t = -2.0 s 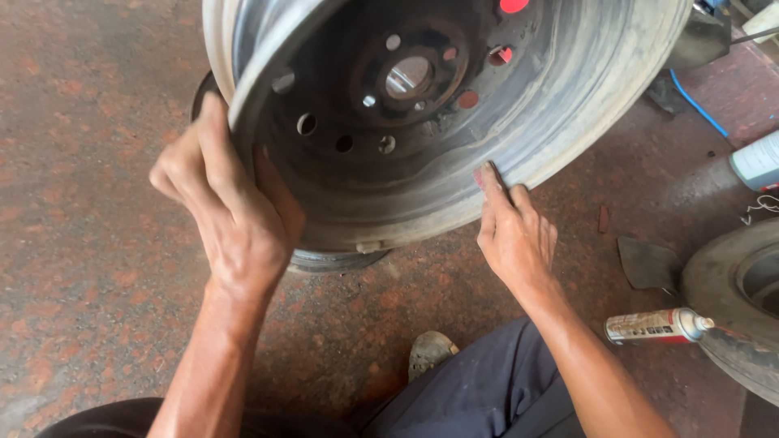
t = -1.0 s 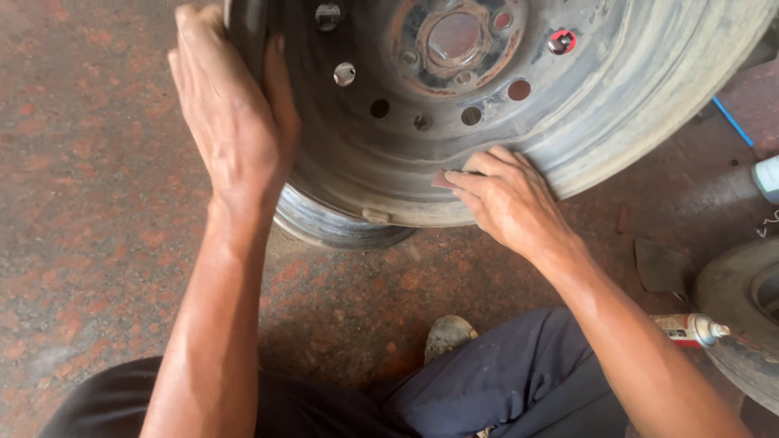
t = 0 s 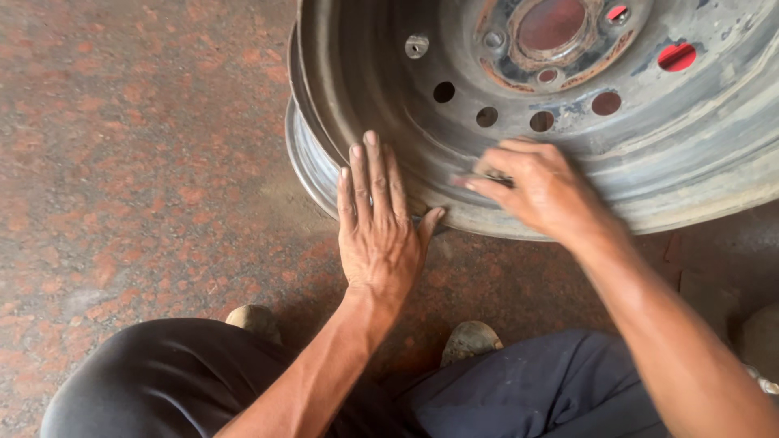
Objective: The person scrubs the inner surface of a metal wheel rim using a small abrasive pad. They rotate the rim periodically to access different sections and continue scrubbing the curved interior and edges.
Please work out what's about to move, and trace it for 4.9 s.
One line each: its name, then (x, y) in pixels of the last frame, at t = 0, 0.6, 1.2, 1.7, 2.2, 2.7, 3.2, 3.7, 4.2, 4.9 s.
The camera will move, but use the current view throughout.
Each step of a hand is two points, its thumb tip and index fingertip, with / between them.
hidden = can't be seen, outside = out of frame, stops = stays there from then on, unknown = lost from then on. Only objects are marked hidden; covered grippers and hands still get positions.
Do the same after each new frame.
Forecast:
grey steel wheel rim: (536, 67) (529, 61) (533, 46) (530, 47) (539, 47) (552, 37) (551, 34) (565, 41) (567, 33) (572, 33)
small folded abrasive pad: (469, 181) (441, 159) (400, 108) (390, 96) (387, 85) (386, 82) (386, 74) (396, 95) (387, 81) (393, 26)
left hand: (444, 210)/(384, 144) (347, 118)/(290, 79) (340, 109)/(278, 52) (340, 108)/(291, 58) (343, 108)/(308, 72) (341, 113)/(304, 72) (344, 120)/(307, 77) (344, 119)/(315, 76) (346, 120)/(314, 79) (345, 117)/(317, 71)
right hand: (465, 184)/(477, 179) (441, 168)/(463, 162) (402, 127)/(422, 127) (395, 117)/(409, 113) (390, 105)/(403, 105) (388, 104)/(400, 97) (384, 97)/(397, 94) (387, 99)/(394, 92) (375, 76)/(384, 70) (378, 36)/(387, 23)

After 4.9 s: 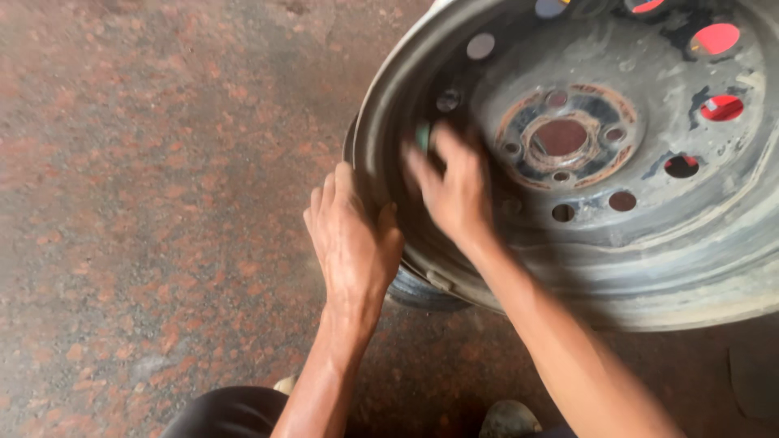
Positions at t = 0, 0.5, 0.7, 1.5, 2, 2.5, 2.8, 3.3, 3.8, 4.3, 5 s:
grey steel wheel rim: (562, 146) (549, 151) (550, 147) (539, 153) (540, 157) (539, 160) (541, 159) (539, 157) (544, 160) stops
small folded abrasive pad: (420, 137) (455, 219) (422, 185) (438, 216) (427, 204) (413, 186) (438, 225) (406, 197) (415, 198) (438, 245) (405, 211)
left hand: (382, 207)/(362, 174) (381, 207)/(360, 180) (378, 208)/(359, 183) (380, 210)/(356, 182) (374, 208)/(356, 184) (372, 209)/(352, 179) (369, 211)/(353, 185) (374, 214)/(353, 188) (368, 214)/(356, 194) (379, 212)/(366, 192) (368, 212)/(358, 203)
right hand: (409, 145)/(415, 135) (447, 227)/(450, 206) (420, 199)/(427, 181) (432, 218)/(434, 203) (442, 210)/(435, 197) (427, 215)/(409, 192) (443, 247)/(425, 221) (418, 226)/(410, 199) (423, 223)/(406, 194) (456, 279)/(437, 251) (434, 235)/(404, 222)

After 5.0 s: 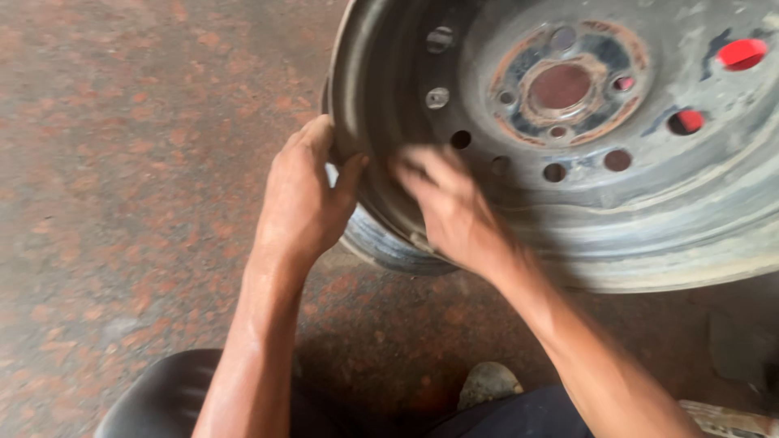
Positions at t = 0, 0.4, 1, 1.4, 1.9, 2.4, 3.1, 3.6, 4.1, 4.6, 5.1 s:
grey steel wheel rim: (555, 107) (547, 105) (549, 116) (543, 116) (549, 118) (554, 114) (550, 115) (554, 99) (555, 108) (568, 98) (575, 100)
small folded abrasive pad: (399, 163) (415, 186) (403, 193) (465, 226) (463, 225) (438, 204) (416, 182) (428, 199) (374, 138) (378, 111) (379, 162)
left hand: (359, 160)/(348, 149) (354, 162)/(351, 144) (356, 163)/(355, 142) (360, 158)/(357, 136) (361, 161)/(358, 141) (362, 164)/(361, 141) (361, 163)/(358, 144) (354, 153)/(350, 147) (344, 126)/(353, 117) (350, 126)/(358, 117) (351, 130)/(360, 117)
right hand: (429, 190)/(398, 175) (455, 217)/(417, 198) (425, 216)/(394, 197) (461, 232)/(456, 217) (455, 229)/(452, 218) (437, 215)/(431, 207) (416, 185)/(407, 176) (425, 207)/(421, 194) (372, 154)/(376, 148) (376, 117)/(379, 128) (372, 146)/(377, 151)

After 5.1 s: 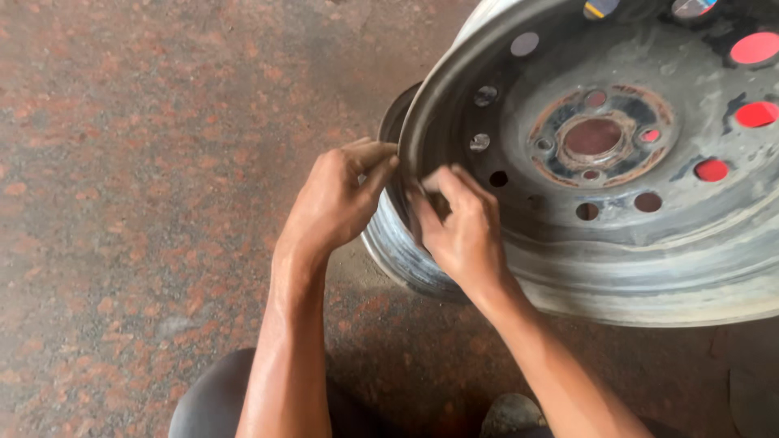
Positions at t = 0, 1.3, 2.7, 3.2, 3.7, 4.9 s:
grey steel wheel rim: (594, 146) (605, 137) (649, 146) (690, 134) (616, 123) (600, 112)
small folded abrasive pad: (417, 189) (417, 169) outside (606, 60) outside outside
left hand: (395, 160)/(402, 150) (375, 168)/(403, 146) (453, 105)/(438, 148) (481, 124)/(460, 124) (449, 100)/(429, 127) (422, 93)/(407, 149)
right hand: (412, 175)/(417, 179) (412, 178)/(415, 178) outside (615, 31)/(611, 46) outside outside

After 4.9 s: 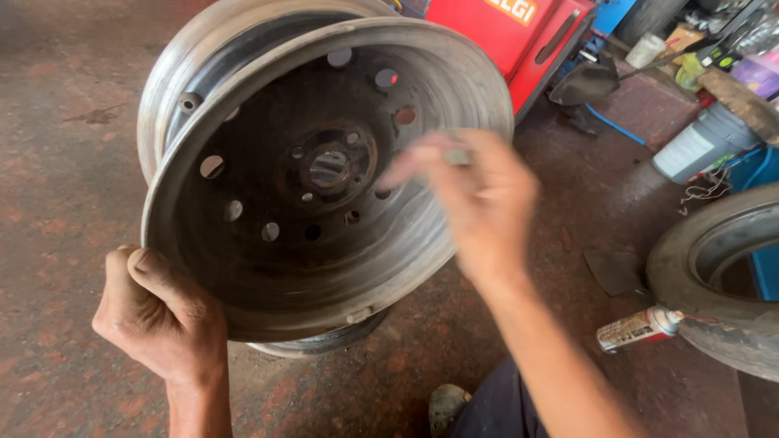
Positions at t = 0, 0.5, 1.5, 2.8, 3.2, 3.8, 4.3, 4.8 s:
grey steel wheel rim: (326, 168) (330, 174) (319, 175) (316, 222) (328, 217) (324, 216) (303, 223) (316, 218)
small folded abrasive pad: (444, 153) (498, 93) (511, 148) (419, 301) (397, 301) (318, 354) (319, 351) (366, 299)
left hand: (139, 253)/(181, 288) (147, 257)/(186, 300) (133, 258)/(176, 302) (125, 281)/(174, 304) (119, 279)/(176, 297) (96, 291)/(148, 317) (97, 287)/(157, 314) (95, 291)/(160, 290)
right hand: (425, 150)/(426, 142) (492, 103)/(501, 97) (502, 160)/(506, 161) (424, 307)/(416, 295) (406, 308)/(401, 307) (330, 353)/(322, 349) (324, 359)/(315, 355) (360, 311)/(351, 299)

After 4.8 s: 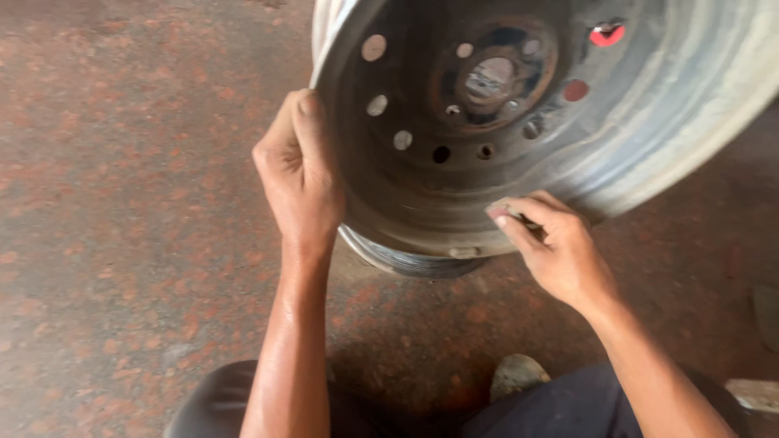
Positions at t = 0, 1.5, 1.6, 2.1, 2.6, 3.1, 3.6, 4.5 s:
grey steel wheel rim: (517, 91) (514, 117) (510, 117) (527, 111) (519, 105) (503, 92) (518, 83) (519, 76)
small folded abrasive pad: (504, 213) (507, 225) (509, 217) (509, 213) (509, 208) (492, 216) (434, 213) (416, 194)
left hand: (305, 100)/(342, 126) (347, 162)/(298, 134) (348, 162)/(299, 139) (359, 161)/(306, 145) (359, 159)/(331, 156) (345, 161)/(344, 158) (340, 173)/(347, 165) (347, 170)/(347, 159)
right hand: (494, 222)/(487, 208) (501, 240)/(496, 216) (508, 233)/(503, 207) (484, 253)/(474, 232) (537, 229)/(508, 219) (484, 235)/(481, 221) (444, 221)/(440, 212) (417, 198)/(408, 189)

